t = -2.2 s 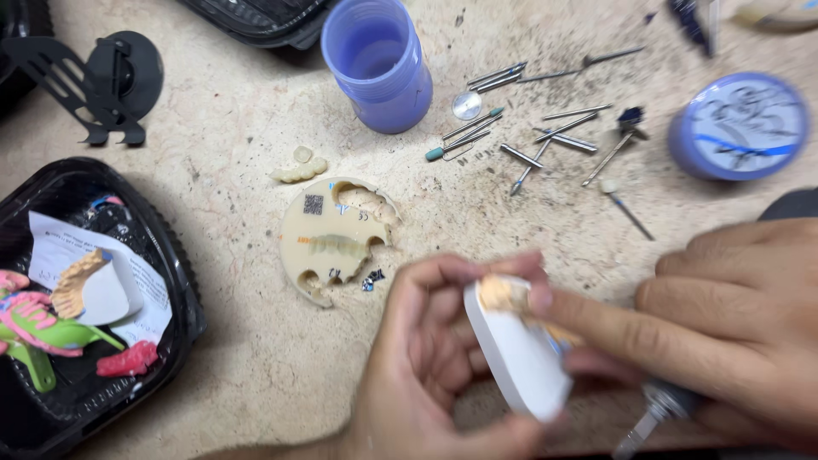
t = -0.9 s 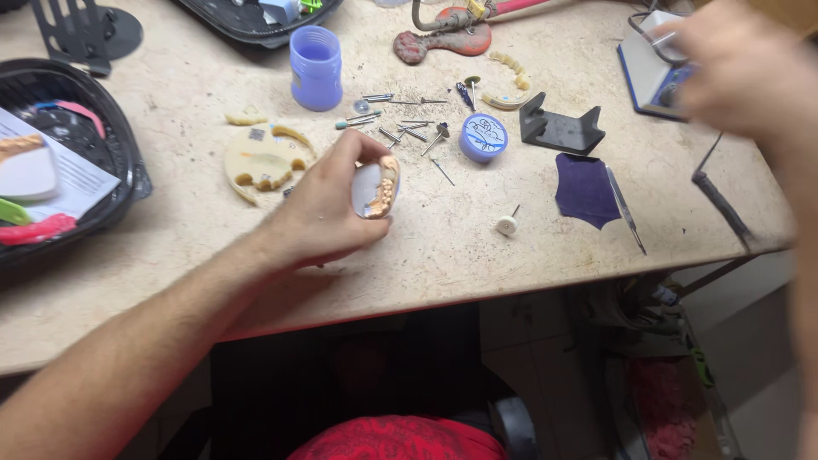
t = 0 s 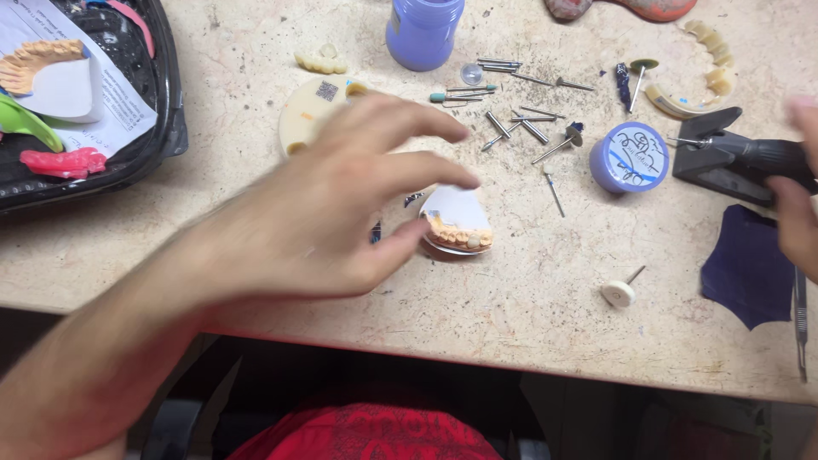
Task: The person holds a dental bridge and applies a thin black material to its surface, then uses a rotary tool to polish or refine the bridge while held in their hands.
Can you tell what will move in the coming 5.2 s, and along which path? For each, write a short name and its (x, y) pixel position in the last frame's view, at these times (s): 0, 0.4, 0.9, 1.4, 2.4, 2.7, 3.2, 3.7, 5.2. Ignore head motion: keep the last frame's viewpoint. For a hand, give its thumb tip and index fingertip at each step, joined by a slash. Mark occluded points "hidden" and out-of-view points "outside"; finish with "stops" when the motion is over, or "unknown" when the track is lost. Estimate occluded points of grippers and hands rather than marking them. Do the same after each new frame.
white dental model with orange teeth and bridge: (456, 221) (456, 221) (456, 221) (456, 221) (456, 221) (456, 221) (456, 221) (456, 221) (490, 290)
dark gray rotary tool: (771, 157) (803, 174) stops
small piece of dark blue articulating paper: (376, 233) (398, 237) (445, 352) (486, 368) (524, 358) (517, 342) (529, 307) (512, 364) (526, 319)
left hand: (401, 238)/(474, 177) (367, 306)/(378, 271) (399, 357)/(403, 338) (460, 361)/(470, 357) (498, 358)/(499, 354) (501, 362)/(498, 345) (527, 373)/(525, 333) (490, 387)/(498, 371) (489, 341)/(510, 311)
right hand: (745, 178)/(746, 119) (688, 278)/(696, 240) (599, 393)/(629, 372) (501, 407)/(497, 368) (536, 362)/(557, 349) (539, 361)/(526, 335) (539, 339)/(557, 334) (513, 370)/(537, 345) (527, 337)/(539, 341)

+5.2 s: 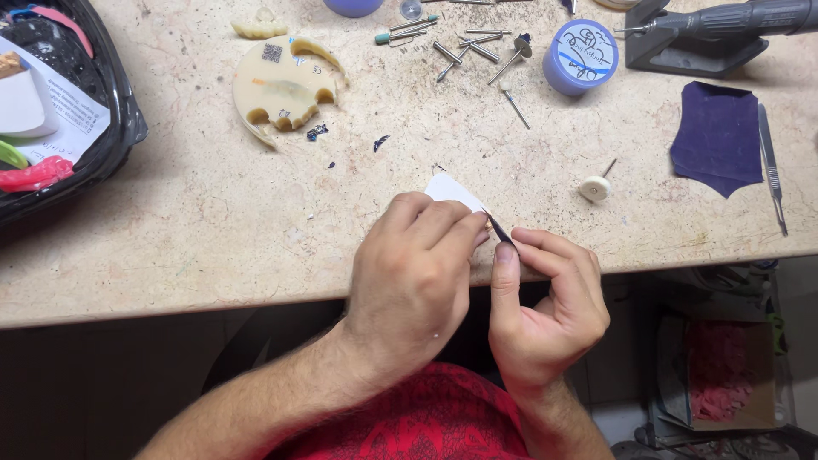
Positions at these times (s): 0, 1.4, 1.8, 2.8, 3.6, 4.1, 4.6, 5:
small piece of dark blue articulating paper: (500, 230) (489, 229) (486, 227) (490, 225) (492, 224) (494, 226) (502, 244) (514, 288)
left hand: (464, 254)/(477, 219) (467, 259)/(471, 206) (462, 271)/(475, 220) (467, 273)/(475, 214) (474, 277)/(479, 217) (473, 273)/(480, 216) (476, 272)/(479, 215) (436, 267)/(457, 224)
right hand: (503, 247)/(514, 246) (495, 246)/(509, 234) (489, 247)/(504, 234) (496, 246)/(506, 231) (497, 245)/(509, 235) (498, 247)/(509, 235) (503, 257)/(513, 249) (527, 294)/(535, 283)

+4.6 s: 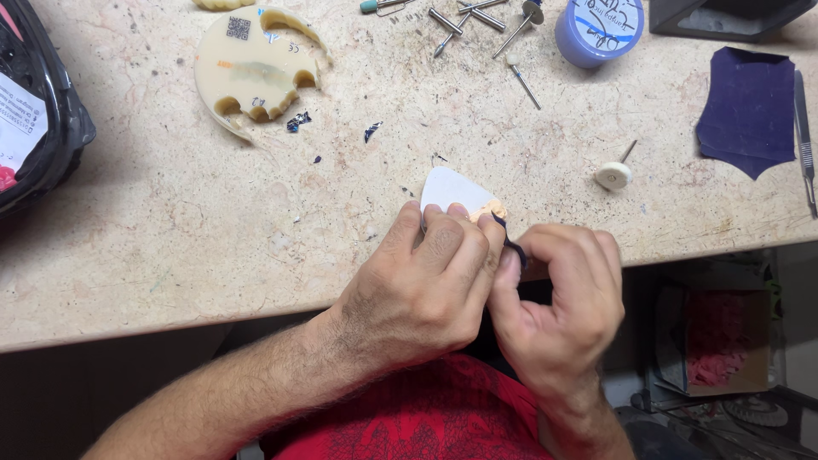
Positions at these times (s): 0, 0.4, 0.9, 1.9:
white dental model with orange teeth and bridge: (458, 203) (449, 187) stops
small piece of dark blue articulating paper: (509, 240) (523, 292) (449, 288) (461, 213)
left hand: (481, 273)/(485, 212) (438, 272)/(463, 225) (422, 296)/(426, 282) (431, 238)/(420, 231)
right hand: (510, 254)/(522, 247) (538, 296)/(548, 288) (482, 285)/(492, 237) (475, 227)/(480, 205)

